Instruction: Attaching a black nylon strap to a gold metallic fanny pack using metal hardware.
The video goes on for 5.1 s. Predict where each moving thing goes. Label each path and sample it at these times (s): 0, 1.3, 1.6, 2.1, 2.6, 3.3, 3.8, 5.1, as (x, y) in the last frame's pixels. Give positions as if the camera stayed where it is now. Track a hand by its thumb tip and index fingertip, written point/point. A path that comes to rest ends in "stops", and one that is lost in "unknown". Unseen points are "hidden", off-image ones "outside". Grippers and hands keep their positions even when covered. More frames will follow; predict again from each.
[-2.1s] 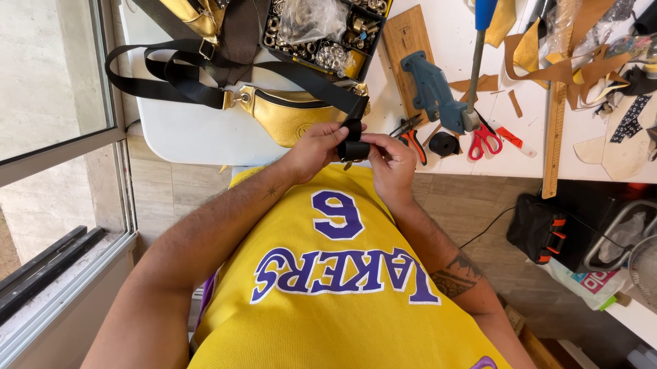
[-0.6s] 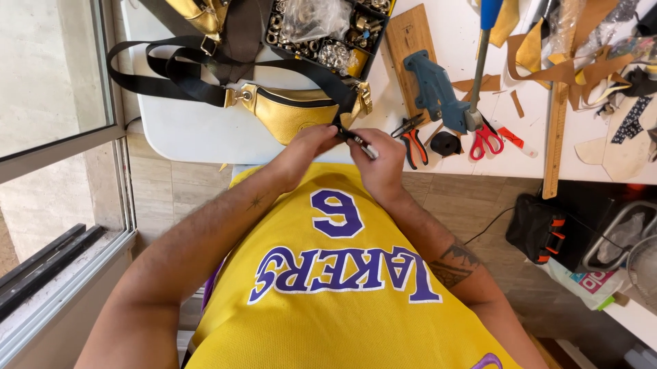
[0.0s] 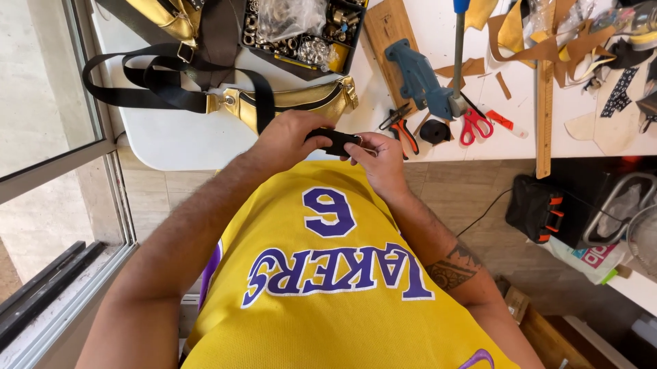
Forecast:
gold metallic fanny pack: (293, 106) (293, 106) (293, 106) (297, 122) (290, 123) (270, 133) (262, 144) (253, 155)
black nylon strap with metal clasp: (331, 140) (330, 130) (315, 119) (271, 95) (263, 95) (264, 80) (246, 101) (236, 105)
left hand: (331, 140)/(333, 126) (333, 133)/(338, 126) (315, 120)/(332, 108) (272, 98)/(280, 91) (263, 99)/(273, 98) (283, 91)/(286, 69) (265, 110)/(269, 91) (250, 110)/(248, 100)
right hand: (347, 147)/(349, 138) (347, 138)/(349, 129) (358, 101)/(366, 91) (350, 107)/(350, 101) (337, 93)/(344, 102) (303, 118)/(307, 126) (275, 141)/(287, 140) (265, 138)/(270, 124)

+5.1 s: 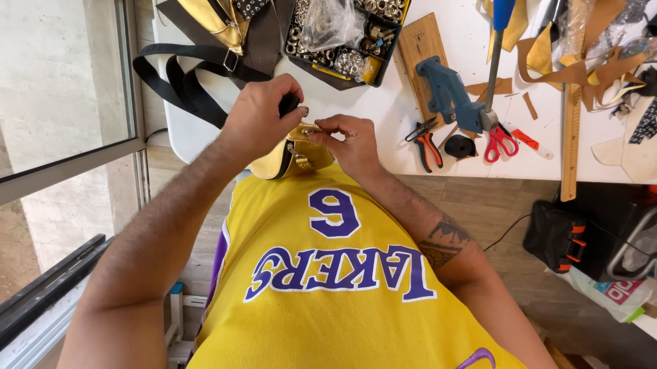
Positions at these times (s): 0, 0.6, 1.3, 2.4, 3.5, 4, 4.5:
gold metallic fanny pack: (287, 156) (312, 157) (319, 160) (318, 161) (318, 153) (324, 151) (333, 149)
black nylon strap with metal clasp: (287, 104) (289, 108) (291, 123) (288, 131) (289, 125) (295, 122) (302, 121)
left hand: (299, 109)/(298, 100) (303, 109)/(305, 107) (306, 127)/(307, 115) (307, 146)/(306, 131) (306, 125)/(306, 121) (313, 115)/(313, 115) (318, 112)/(317, 115)
right hand: (309, 137)/(315, 124) (304, 125)/(310, 121) (311, 124)/(317, 121) (314, 130)/(311, 126) (311, 135)/(316, 127) (318, 131)/(323, 120) (323, 127)/(329, 120)

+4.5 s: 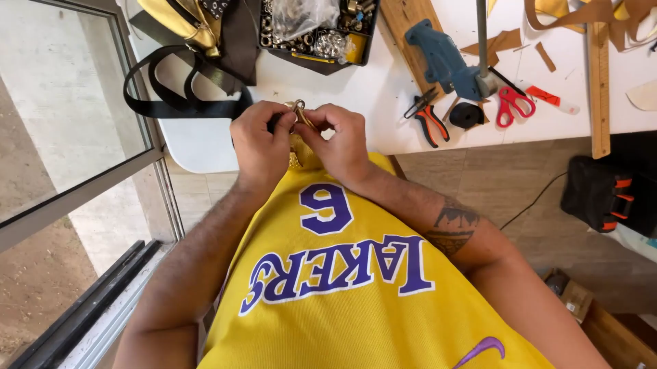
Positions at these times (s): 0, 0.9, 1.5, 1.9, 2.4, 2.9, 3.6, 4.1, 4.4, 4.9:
gold metallic fanny pack: (300, 151) (295, 124) (311, 124) (316, 77) (296, 88) (307, 90) (285, 110) (266, 111) (264, 112) (274, 115)
black nylon strap with metal clasp: (273, 122) (244, 108) (262, 113) (291, 106) (342, 113) (360, 139) (361, 123) (355, 132) (353, 135) (367, 133)
left hand: (288, 110)/(288, 114) (266, 104)/(272, 105) (288, 121)/(286, 113) (317, 98)/(308, 88) (315, 114)/(315, 73) (320, 82)/(316, 70) (341, 87)/(342, 85) (344, 101)/(336, 107) (345, 98)/(334, 104) (348, 97)/(338, 106)
right hand: (295, 125)/(301, 116) (307, 118)/(308, 108) (321, 108)/(324, 93) (323, 101)/(324, 96) (365, 97)/(365, 92) (363, 111)/(352, 113) (372, 89)/(373, 78) (364, 99)/(368, 85) (357, 104)/(362, 90) (353, 103)/(352, 99)

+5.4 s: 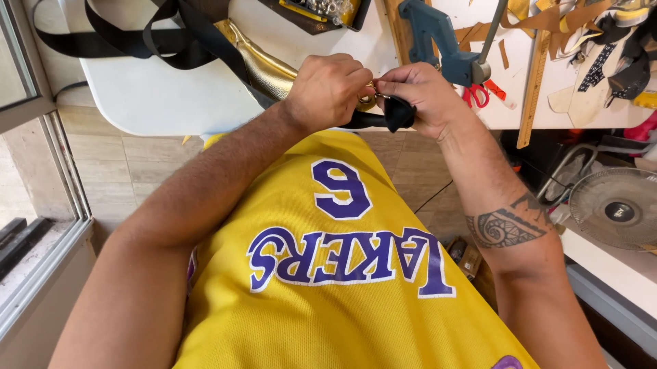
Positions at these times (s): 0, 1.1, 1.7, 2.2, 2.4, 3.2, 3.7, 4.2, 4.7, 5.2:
gold metallic fanny pack: (279, 78) (284, 84) (301, 95) (295, 95) (292, 95) (268, 91) (270, 89) (268, 92) (265, 95) (262, 99)
black nylon strap with metal clasp: (397, 114) (390, 160) (388, 139) (381, 136) (380, 137) (387, 152) (386, 160) (383, 157) (383, 146) (382, 141)
left hand: (371, 82)/(354, 88) (374, 112)/(361, 115) (382, 93)/(360, 101) (375, 100)/(356, 111) (369, 101)/(350, 112) (350, 153)/(344, 139) (350, 148)/(337, 138) (353, 144)/(340, 142) (361, 126)/(348, 139) (354, 139)/(349, 141)
right hand: (375, 88)/(372, 86) (389, 133)/(379, 123) (380, 116)/(382, 108) (364, 120)/(378, 121) (366, 117)/(377, 123) (358, 156)/(363, 146) (359, 178)/(362, 166) (356, 165)/(359, 159) (354, 150)/(358, 146) (361, 147)/(367, 141)

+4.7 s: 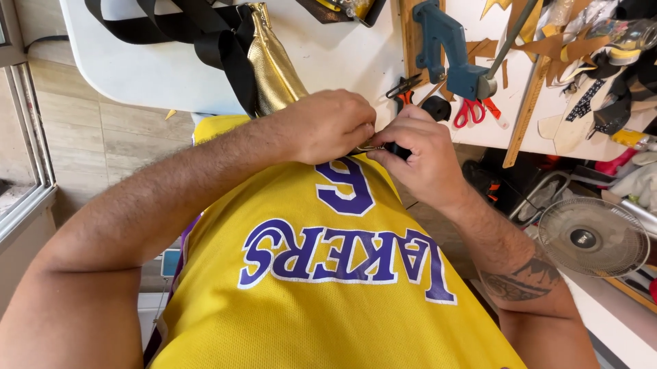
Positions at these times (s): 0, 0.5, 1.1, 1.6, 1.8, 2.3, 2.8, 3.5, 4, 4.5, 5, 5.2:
gold metallic fanny pack: (279, 80) (274, 84) (275, 82) (273, 82) (272, 80) (266, 82) (263, 80) (262, 87) (262, 89) (267, 87) (280, 85) (274, 87)
black nylon strap with metal clasp: (396, 150) (393, 144) (385, 144) (381, 142) (379, 140) (374, 134) (373, 130) (381, 135) (377, 137) (382, 138) (478, 78) (439, 117)
left hand: (374, 126)/(359, 138) (364, 139)/(358, 140) (359, 139)/(360, 136) (360, 139)/(365, 131) (361, 138)/(365, 132) (351, 132)/(360, 128) (352, 132)/(359, 127) (348, 150)/(359, 139) (345, 154)/(345, 151) (348, 153)/(350, 150) (339, 163)/(344, 171) (351, 152)/(350, 145)
right hand: (366, 149)/(370, 146) (370, 147)/(378, 142) (363, 145)/(369, 140) (362, 147)/(370, 143) (361, 145)/(370, 141) (356, 145)/(366, 141) (356, 140)/(364, 132) (355, 146)/(368, 133) (355, 148)/(364, 133) (358, 150)/(366, 134) (442, 76)/(462, 66) (400, 124)/(416, 108)

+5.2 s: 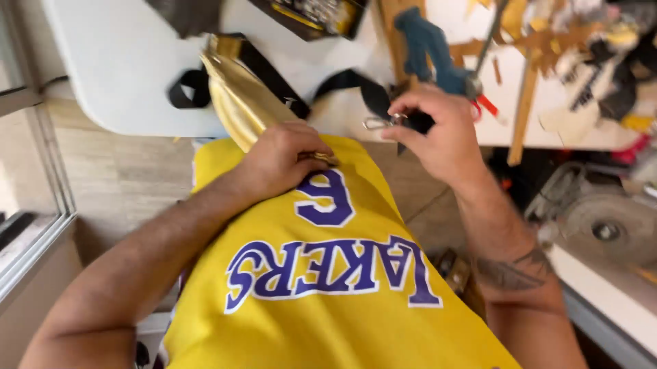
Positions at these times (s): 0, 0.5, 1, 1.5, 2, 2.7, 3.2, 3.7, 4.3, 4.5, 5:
gold metallic fanny pack: (251, 108) (260, 90) (266, 65) (256, 66) (253, 70) (256, 81) (251, 86) (245, 91) (239, 104) stops
black nylon strap with metal clasp: (414, 121) (359, 152) (351, 150) (355, 152) (366, 153) (375, 155) (350, 148) (338, 140) (332, 131) (325, 131) (320, 126)
left hand: (333, 162)/(332, 156) (336, 114)/(337, 99) (341, 99)/(347, 99) (332, 97)/(343, 97) (349, 106)/(344, 104) (335, 101)/(333, 113) (332, 101)/(330, 106) (324, 105)/(328, 91) (324, 95)/(320, 92) (323, 99)/(316, 98) (324, 102)/(317, 101)
right hand: (376, 131)/(390, 114) (367, 116)/(364, 111) (357, 113)/(360, 114) (351, 111)/(352, 119) (355, 115)/(356, 120) (352, 118)/(357, 126) (337, 116)/(340, 116) (326, 105)/(324, 77) (324, 100)/(313, 84) (323, 103)/(312, 88) (332, 111)/(325, 92)

